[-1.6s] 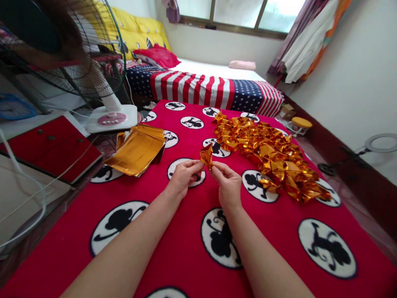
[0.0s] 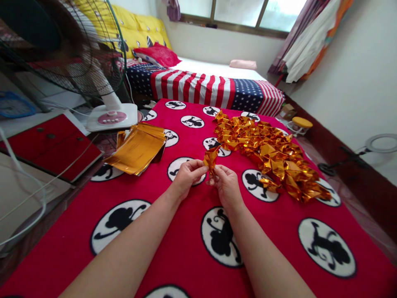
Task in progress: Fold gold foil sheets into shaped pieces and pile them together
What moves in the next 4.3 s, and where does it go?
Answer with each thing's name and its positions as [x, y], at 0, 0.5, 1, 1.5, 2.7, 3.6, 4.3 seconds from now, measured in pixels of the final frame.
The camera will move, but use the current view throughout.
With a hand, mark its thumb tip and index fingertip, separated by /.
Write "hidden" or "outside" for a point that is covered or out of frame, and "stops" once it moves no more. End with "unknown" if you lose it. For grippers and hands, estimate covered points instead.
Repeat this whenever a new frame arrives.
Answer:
folded gold foil piece: [211, 160] [216, 164] [210, 168] [208, 166] [212, 166] [214, 164] [235, 151]
left hand: [212, 168]/[208, 170] [203, 158]/[202, 166] [205, 161]/[202, 163] [204, 160]/[204, 159] [205, 169]/[204, 167] [195, 156]/[197, 163] [198, 158]/[199, 163]
right hand: [213, 166]/[211, 169] [219, 169]/[218, 175] [215, 168]/[215, 174] [217, 164]/[217, 171] [223, 162]/[220, 169] [226, 164]/[225, 168] [243, 154]/[242, 157]

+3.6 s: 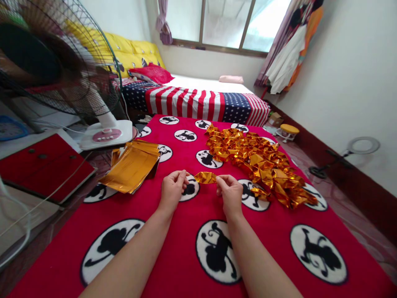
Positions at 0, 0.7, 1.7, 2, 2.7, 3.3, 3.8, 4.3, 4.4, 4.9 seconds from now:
folded gold foil piece: [205, 177] [226, 163] [236, 167] stops
gold foil sheet with white back: [131, 167] [131, 167] [131, 167] [131, 167] [131, 167] [126, 162] [201, 172] [189, 183] [190, 184] [197, 182]
left hand: [188, 170]/[190, 176] [190, 173]/[192, 177] [190, 173]/[192, 177] [190, 173]/[192, 177] [145, 168]/[134, 160] [137, 165]/[137, 160] [207, 191]/[217, 179] [189, 182]/[192, 178] [186, 182]/[186, 172] [191, 188]/[199, 180]
right hand: [217, 176]/[217, 180] [233, 165]/[233, 168] unknown

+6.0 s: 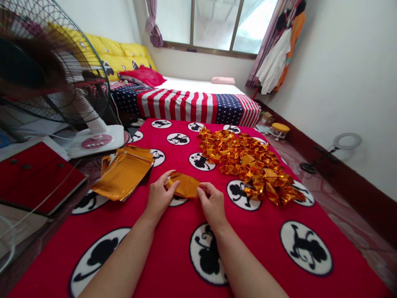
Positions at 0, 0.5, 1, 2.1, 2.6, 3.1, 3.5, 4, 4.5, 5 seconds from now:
folded gold foil piece: [228, 170] [228, 170] [228, 169] [214, 174] [197, 185] stops
gold foil sheet with white back: [184, 185] [185, 180] [161, 167] [137, 196] stops
left hand: [179, 182]/[175, 171] [182, 185]/[185, 181] [183, 185]/[181, 175] [193, 189]/[200, 181] [192, 185]/[196, 179] [191, 181]/[195, 181] [189, 180]/[194, 184] [191, 180]/[196, 184] [197, 191]/[197, 188] [198, 194]/[196, 181]
right hand: [198, 188]/[196, 189] [231, 177]/[229, 167] [235, 177]/[234, 164] [223, 179]/[219, 171] [206, 184]/[202, 183] [202, 184]/[198, 186] [201, 184]/[197, 187] [203, 182]/[200, 188] stops

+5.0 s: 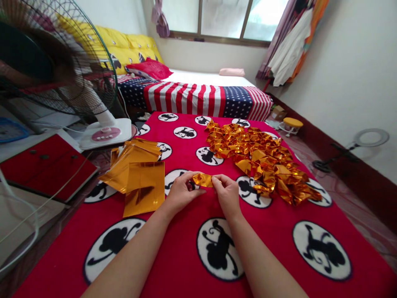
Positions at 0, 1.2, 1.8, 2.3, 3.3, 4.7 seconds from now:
left hand: [206, 189]/[204, 176] [199, 175]/[201, 181] [199, 175]/[201, 179] [198, 175]/[196, 188] [196, 173]/[195, 184] [197, 177]/[198, 180]

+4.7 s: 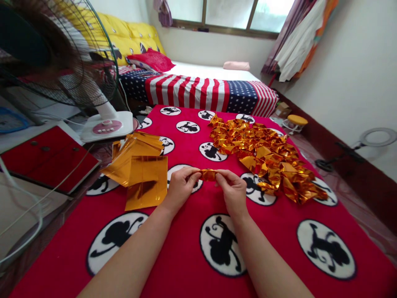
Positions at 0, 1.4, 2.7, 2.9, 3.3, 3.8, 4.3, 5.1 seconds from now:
left hand: [201, 173]/[202, 176] [202, 175]/[196, 188] [199, 170]/[195, 184] [201, 172]/[195, 186] [201, 170]/[195, 184] [195, 166]/[200, 173] [209, 179]/[210, 176] [209, 174]/[207, 179]
right hand: [217, 174]/[214, 173] [219, 177]/[222, 190] [211, 180]/[213, 189] [211, 179]/[213, 188] [212, 177]/[213, 186] [218, 176]/[220, 184] [216, 174]/[218, 181] [214, 172]/[214, 179]

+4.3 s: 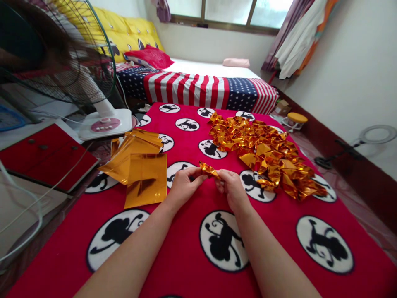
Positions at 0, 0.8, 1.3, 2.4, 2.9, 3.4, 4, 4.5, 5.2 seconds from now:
left hand: [208, 176]/[209, 173] [208, 171]/[207, 176] [203, 173]/[204, 176] [199, 170]/[200, 174] [199, 167]/[198, 169] [200, 167]/[198, 171] [196, 169]/[193, 165] [195, 164]/[196, 162] [199, 167]/[197, 173]
right hand: [216, 171]/[217, 178] [214, 169]/[214, 176] [211, 170]/[212, 179] [216, 172]/[213, 170] [220, 172]/[217, 169] [222, 172]/[218, 170] [221, 174]/[218, 172] [219, 173]/[219, 173] [215, 174]/[215, 175]

